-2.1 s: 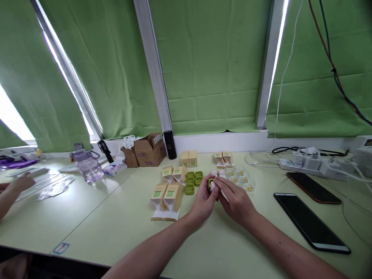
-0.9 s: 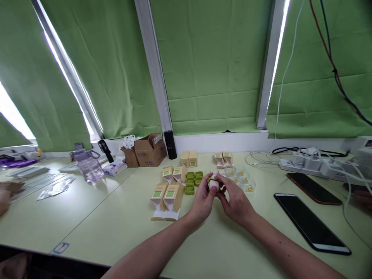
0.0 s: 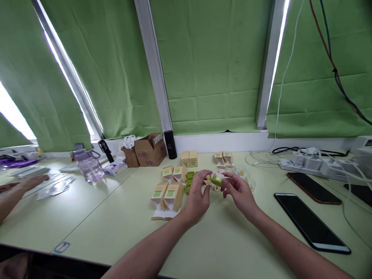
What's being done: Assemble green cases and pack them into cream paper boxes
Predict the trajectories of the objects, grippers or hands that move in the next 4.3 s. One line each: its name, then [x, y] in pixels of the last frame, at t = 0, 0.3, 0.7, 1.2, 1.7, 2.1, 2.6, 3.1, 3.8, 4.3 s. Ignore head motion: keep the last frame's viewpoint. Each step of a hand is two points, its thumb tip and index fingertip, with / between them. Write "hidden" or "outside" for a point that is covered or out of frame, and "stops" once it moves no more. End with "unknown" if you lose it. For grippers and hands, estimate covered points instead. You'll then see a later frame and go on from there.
green case with white insert: [217, 180] [218, 183] [217, 183] [215, 181] [208, 175] [205, 174] stops
clear plastic cover with yellow dot: [251, 185] [251, 185] [251, 185] [251, 185] [247, 186] [246, 187] [232, 192] [216, 199] [218, 192] [217, 186]
left hand: [209, 185]/[212, 174] [211, 188]/[218, 177] [214, 189]/[216, 175] [214, 188]/[214, 174] [209, 176]/[209, 176] [201, 173]/[206, 180] stops
right hand: [223, 180]/[221, 176] [224, 178]/[220, 180] [225, 179]/[221, 185] [225, 179]/[221, 185] [235, 183]/[233, 184] [255, 188]/[251, 188] [250, 185]/[245, 183] [225, 208]/[219, 203] [217, 196]/[216, 186] [222, 186]/[219, 177]

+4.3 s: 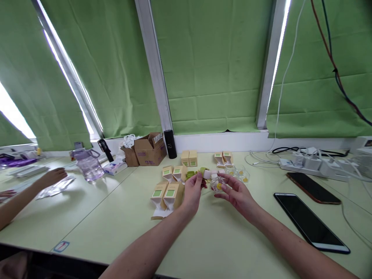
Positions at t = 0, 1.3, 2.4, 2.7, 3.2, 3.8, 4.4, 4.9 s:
green case with white insert: [205, 173] [212, 177] [214, 180] [214, 180] [215, 181] [217, 179] [220, 177] [221, 177]
left hand: [201, 171]/[207, 179] [214, 178]/[214, 179] [215, 180]/[215, 180] [215, 180]/[215, 177] [215, 179]/[213, 175] [219, 188]/[214, 176] stops
right hand: [222, 185]/[219, 176] [221, 184]/[222, 176] [219, 188]/[220, 178] [218, 189]/[219, 177] [217, 189]/[220, 176] [220, 185]/[221, 175] [229, 179]/[223, 172] [230, 178]/[224, 171]

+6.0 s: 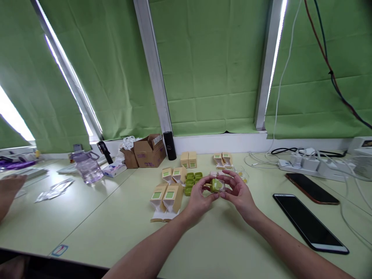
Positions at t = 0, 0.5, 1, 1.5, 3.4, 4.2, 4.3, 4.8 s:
green case with white insert: [217, 185] [212, 188] [215, 196] stops
clear plastic cover with yellow dot: [220, 188] [214, 193] [217, 203] stops
cream paper box with green label: [217, 160] [217, 160] [217, 160] [217, 160] hidden [219, 146] [223, 156] [220, 170]
left hand: [221, 195]/[215, 178] [215, 198]/[214, 183] [219, 207]/[220, 193] [222, 201]/[219, 183] unknown
right hand: [219, 193]/[224, 173] [236, 174]/[237, 171] [227, 180]/[227, 183] [225, 181]/[226, 185] [222, 186]/[224, 194] [229, 173]/[227, 172] [230, 171]/[227, 168] [227, 178]/[224, 173]

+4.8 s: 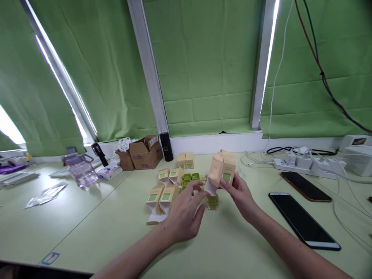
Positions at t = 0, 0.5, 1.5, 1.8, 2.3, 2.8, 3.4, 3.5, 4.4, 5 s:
cream paper box with green label: [216, 171] [220, 177] [204, 180] [201, 172] [206, 176] [210, 179] stops
left hand: [202, 207]/[210, 195] [214, 187]/[213, 172] [204, 189]/[198, 171] [199, 180]/[189, 165] [201, 178]/[194, 171] [201, 180]/[198, 171] [208, 191]/[206, 175] [208, 190]/[206, 174] [207, 189]/[206, 177] [208, 190]/[206, 178]
right hand: [222, 180]/[219, 174] [217, 187]/[218, 170] [222, 186]/[221, 174] [221, 187]/[220, 173] [219, 191]/[214, 177] [220, 190]/[213, 180] [219, 189]/[215, 176] stops

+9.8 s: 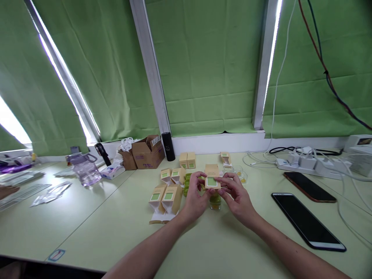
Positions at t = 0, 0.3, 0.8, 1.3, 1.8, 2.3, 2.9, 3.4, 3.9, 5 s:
green case with white insert: [215, 199] [215, 199] [215, 199] [215, 199] [215, 199] [214, 197] [222, 192] [222, 192] [223, 192] [226, 177]
clear plastic cover with yellow dot: [215, 206] [215, 206] [215, 206] [215, 206] [215, 206] [213, 204] [222, 199] [222, 199] [223, 199] [226, 183]
cream paper box with green label: [212, 177] [212, 177] [212, 176] [212, 171] [203, 171] [199, 175] [209, 192] [208, 196] stops
left hand: [214, 187]/[206, 177] [214, 187]/[206, 178] [212, 186]/[206, 177] [211, 186]/[207, 170] [207, 181]/[200, 169] [201, 181]/[195, 171] [206, 199]/[207, 185] [202, 190]/[206, 188] [204, 185]/[211, 179] [201, 193]/[207, 174]
right hand: [220, 189]/[215, 180] [220, 189]/[215, 180] [220, 189]/[215, 179] [218, 193]/[217, 173] [217, 203]/[214, 178] [217, 202]/[213, 194] [226, 199]/[223, 193] [226, 199]/[223, 193] [226, 199]/[223, 193] [228, 182]/[227, 174]

